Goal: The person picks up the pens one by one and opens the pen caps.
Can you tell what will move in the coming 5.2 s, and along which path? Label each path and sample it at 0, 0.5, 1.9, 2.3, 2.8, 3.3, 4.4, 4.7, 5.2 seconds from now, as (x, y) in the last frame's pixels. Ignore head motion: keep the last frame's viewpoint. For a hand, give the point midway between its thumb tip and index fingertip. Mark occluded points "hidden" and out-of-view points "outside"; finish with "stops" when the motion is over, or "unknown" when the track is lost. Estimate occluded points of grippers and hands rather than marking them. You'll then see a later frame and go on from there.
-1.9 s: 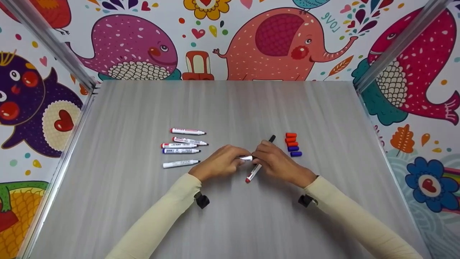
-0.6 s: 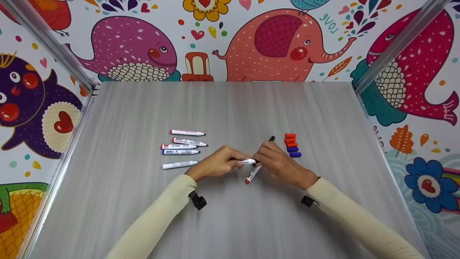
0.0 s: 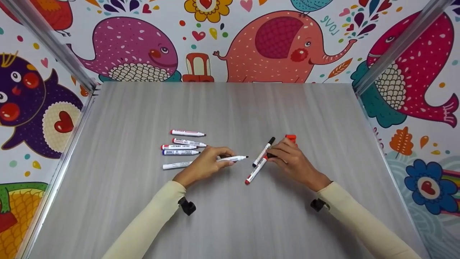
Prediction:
white marker with black label: (230, 159) (222, 162) (209, 171) (205, 173) (199, 173) (188, 174) (185, 170) (185, 170) (186, 167)
black marker cap: (270, 155) (271, 158) (283, 164) (288, 166) (291, 164) (297, 164) (298, 160) stops
slim white uncapped marker: (178, 165) (178, 165) (178, 165) (178, 165) (178, 165) (178, 165) (179, 159) (179, 159) (184, 157)
left hand: (235, 165) (227, 166) (215, 171) (211, 174) (204, 175) (194, 177) (191, 176) stops
right hand: (267, 161) (270, 163) (282, 169) (286, 170) (291, 169) (297, 168) (298, 164) stops

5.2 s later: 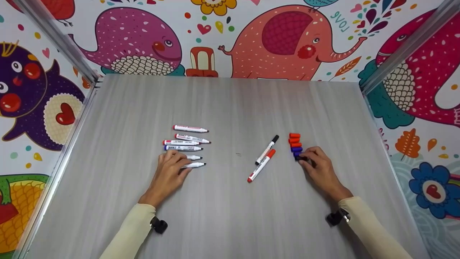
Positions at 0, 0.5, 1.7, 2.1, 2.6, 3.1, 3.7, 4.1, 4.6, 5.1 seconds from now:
left hand: (192, 169) (192, 167) (195, 166) (201, 165) (215, 168) (226, 170) (239, 175) (245, 178) (249, 180) (251, 182)
right hand: (299, 162) (300, 162) (297, 159) (294, 158) (289, 158) (280, 157) (274, 157) (272, 157) stops

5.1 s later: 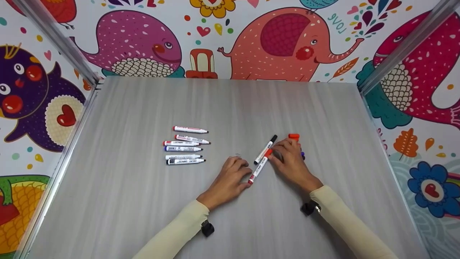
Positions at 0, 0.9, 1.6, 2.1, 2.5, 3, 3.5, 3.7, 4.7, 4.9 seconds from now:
white marker with red end: (258, 170) (258, 170) (259, 170) (258, 171) (255, 173) (246, 165) (245, 162) (245, 162) (246, 160) (249, 160)
red marker cap: (269, 153) (268, 153) (266, 147) (263, 148) (264, 147) (265, 149) (266, 152) (266, 153) (259, 158) (259, 160)
left hand: (251, 182) (253, 183) (259, 180) (259, 180) (257, 177) (251, 170) (251, 169) (250, 169) (247, 165) (247, 166)
right hand: (269, 157) (268, 158) (264, 152) (261, 152) (261, 150) (259, 152) (259, 156) (259, 157) (256, 163) (255, 165)

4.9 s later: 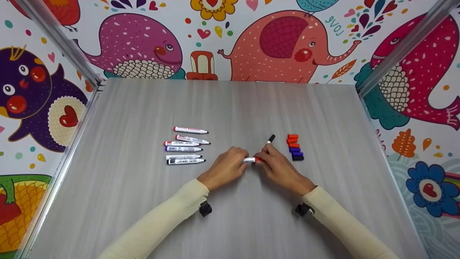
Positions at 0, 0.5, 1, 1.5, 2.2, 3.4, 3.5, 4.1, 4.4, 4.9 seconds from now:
white marker with red end: (248, 160) (249, 161) (249, 162) (250, 164) (250, 163) (249, 162) (244, 161) (226, 149) (220, 146) (211, 141)
red marker cap: (258, 160) (258, 161) (258, 163) (258, 165) (257, 163) (258, 162) (262, 160) (280, 149) (282, 147) (283, 142)
left hand: (247, 166) (248, 167) (250, 168) (249, 170) (251, 169) (251, 165) (246, 163) (230, 155) (224, 151) (215, 146)
right hand: (255, 165) (255, 166) (254, 169) (254, 170) (255, 169) (255, 166) (260, 163) (275, 155) (278, 152) (281, 147)

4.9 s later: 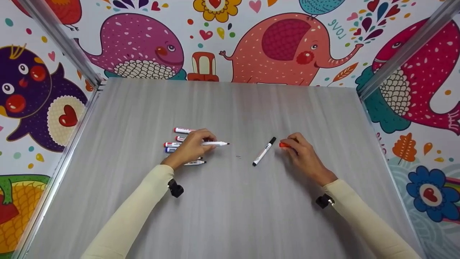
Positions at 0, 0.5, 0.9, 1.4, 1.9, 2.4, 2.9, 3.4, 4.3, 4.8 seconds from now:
white marker with red end: (212, 143) (204, 136) (200, 129) (197, 122) (197, 122) (196, 124) (197, 124) (199, 125) (194, 127) (194, 127)
red marker cap: (284, 145) (287, 142) (290, 139) (294, 133) stops
left hand: (216, 148) (209, 144) (202, 139) (199, 132) (196, 131) (194, 133) (194, 133) (194, 131) (202, 127) (214, 133)
right hand: (282, 150) (286, 148) (289, 145) (294, 139) (294, 137) (293, 138) (294, 137) (295, 138) (292, 137) (285, 140)

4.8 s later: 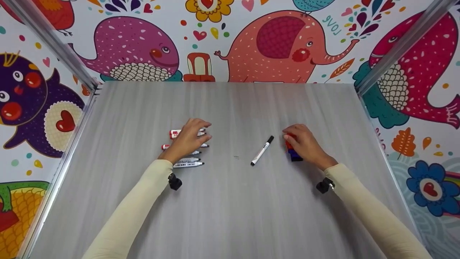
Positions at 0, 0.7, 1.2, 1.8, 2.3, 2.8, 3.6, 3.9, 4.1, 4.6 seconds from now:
slim white marker with black cap: (262, 150) (262, 150) (262, 150) (262, 150) (262, 151) (261, 153) (260, 157) (259, 160) (258, 161) (256, 163)
left hand: (211, 134) (232, 147) (241, 153) (252, 160) (256, 162) (256, 164) (258, 167) (259, 169) (260, 170) (257, 167)
right hand: (283, 138) (275, 142) (272, 143) (270, 142) (269, 142) (268, 143) (265, 143) (262, 145) (260, 147) (259, 148)

